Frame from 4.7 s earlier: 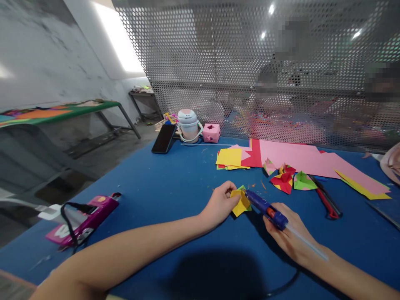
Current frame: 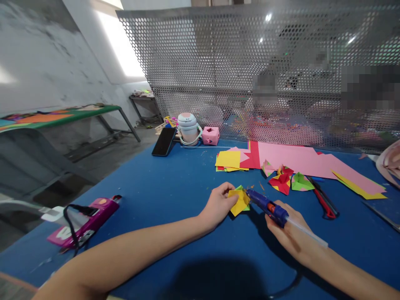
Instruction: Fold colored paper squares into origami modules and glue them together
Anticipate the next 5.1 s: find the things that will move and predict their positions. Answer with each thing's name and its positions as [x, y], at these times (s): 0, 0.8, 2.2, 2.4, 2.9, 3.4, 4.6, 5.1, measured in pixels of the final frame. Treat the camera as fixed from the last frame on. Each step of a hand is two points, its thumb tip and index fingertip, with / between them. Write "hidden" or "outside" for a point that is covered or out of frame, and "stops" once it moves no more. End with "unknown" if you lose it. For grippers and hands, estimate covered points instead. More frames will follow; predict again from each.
blue hot glue gun: [269, 208] [270, 195] stops
yellow and green origami module: [239, 201] [246, 217] [256, 235] [255, 241] [253, 244] [254, 250] [253, 233] [252, 235]
left hand: [239, 197]/[236, 195] [252, 212]/[241, 208] [252, 223]/[250, 225] [254, 225]/[250, 226] [249, 232]/[249, 231] [253, 236]/[252, 238] [245, 227]/[243, 225] [255, 246]/[251, 227]
right hand: [268, 215]/[269, 220] [274, 223]/[288, 237] [267, 227]/[257, 231] [266, 226]/[257, 232] [257, 229]/[258, 237] [260, 231]/[260, 243] [260, 225]/[259, 234] [261, 227]/[256, 232]

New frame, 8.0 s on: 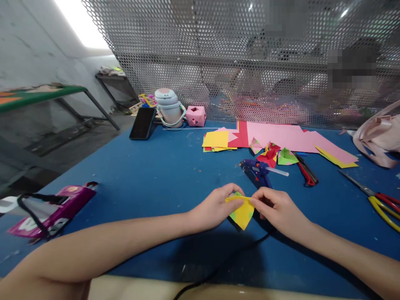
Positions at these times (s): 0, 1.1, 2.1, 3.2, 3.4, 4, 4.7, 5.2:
blue hot glue gun: [257, 170] [261, 172] [265, 199] [265, 199] [264, 200] [269, 195] [264, 176] [264, 176]
yellow and green origami module: [241, 210] [239, 201] [233, 193] [234, 196] [234, 197] [234, 193] [235, 199] [240, 214]
left hand: [244, 201]/[245, 202] [244, 192]/[237, 196] [236, 185]/[232, 192] [235, 187]/[232, 193] [235, 187]/[232, 194] [237, 184]/[232, 191] [240, 190]/[232, 196] [245, 204]/[241, 209]
right hand: [251, 200]/[252, 208] [272, 182]/[270, 172] [262, 203]/[267, 210] [263, 204]/[268, 213] [263, 204]/[268, 213] [265, 205]/[271, 212] [273, 197]/[285, 202] [247, 204]/[250, 209]

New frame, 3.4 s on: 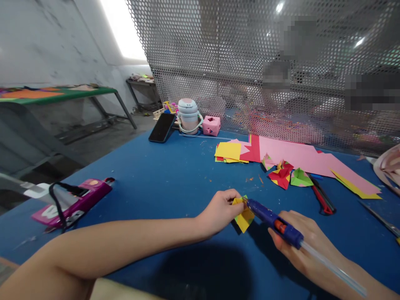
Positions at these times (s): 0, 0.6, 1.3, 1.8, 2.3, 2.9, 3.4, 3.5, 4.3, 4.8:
blue hot glue gun: [279, 224] [284, 219] [278, 197] stops
yellow and green origami module: [244, 214] [244, 211] [246, 218] [250, 236] [253, 232] [252, 243] [253, 243] [252, 239] [255, 252] [254, 241]
left hand: [246, 204]/[242, 210] [248, 201]/[242, 208] [253, 208]/[243, 213] [257, 224]/[252, 229] [251, 217]/[249, 221] [253, 222]/[252, 229] [254, 223]/[251, 230] [252, 218]/[250, 227] [248, 232]/[247, 238] [248, 224]/[247, 228]
right hand: [276, 228]/[281, 240] [279, 230]/[284, 239] [285, 221]/[299, 229] [258, 224]/[261, 231] [260, 226]/[255, 223] [256, 224]/[259, 228] [257, 225]/[258, 227] [257, 221]/[256, 223] [258, 233]/[256, 243] [273, 248]/[269, 246]

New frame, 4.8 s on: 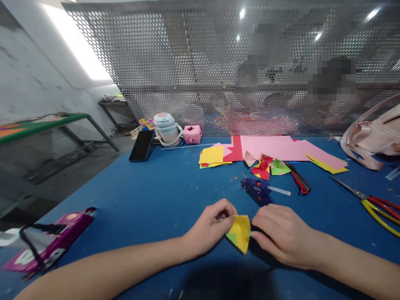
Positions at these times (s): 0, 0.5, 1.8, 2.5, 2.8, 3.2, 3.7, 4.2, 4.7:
blue hot glue gun: [258, 188] [260, 192] [180, 169] stops
yellow and green origami module: [239, 232] [223, 208] [238, 188] [246, 177] [244, 183] [244, 180] [246, 186] [244, 188] [244, 189]
red and yellow origami module: [261, 170] [261, 170] hidden [258, 177] [258, 181] [249, 168] [251, 171] [261, 187] [261, 189]
left hand: [233, 219]/[232, 222] [221, 205]/[222, 197] [236, 186]/[239, 180] [244, 178]/[247, 172] [241, 177]/[245, 178] [237, 180]/[240, 183] [246, 195]/[244, 180] [246, 198]/[247, 181] [246, 198]/[247, 182]
right hand: [254, 234]/[253, 234] [266, 208]/[264, 203] [256, 178]/[250, 174] [263, 175]/[259, 172] [264, 177]/[262, 179] [266, 179]/[264, 175] [256, 168]/[256, 170] [269, 198]/[261, 179] [267, 199]/[252, 181]

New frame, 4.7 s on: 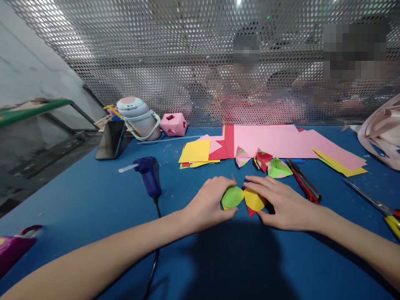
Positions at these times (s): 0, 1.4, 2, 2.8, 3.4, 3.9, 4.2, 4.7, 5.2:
yellow and green origami module: [233, 197] [230, 186] [232, 187] [231, 189] [229, 177] stops
red and yellow origami module: [254, 200] [257, 183] [253, 187] [248, 188] [240, 186] stops
green origami module with pink underside: [279, 168] [279, 168] [279, 168] [279, 168] [279, 168] [273, 171] [265, 174] [263, 179] [264, 184]
pink origami module with green underside: [242, 157] [242, 157] [242, 157] [242, 157] [242, 157] [242, 157] [242, 157] [240, 155] [223, 184]
left hand: [235, 209]/[238, 188] [232, 196]/[233, 175] [234, 198]/[235, 173] [237, 196]/[236, 177] [226, 184]/[232, 168] [222, 185]/[232, 172] [232, 169]/[240, 165] [235, 152]/[243, 153] [218, 180]/[218, 183]
right hand: [261, 211]/[244, 187] [260, 188]/[259, 177] [256, 190]/[253, 180] [253, 199]/[250, 180] [260, 191]/[252, 186] [276, 164]/[273, 168] [268, 167]/[266, 169] [267, 171]/[266, 175] [266, 184]/[278, 187]

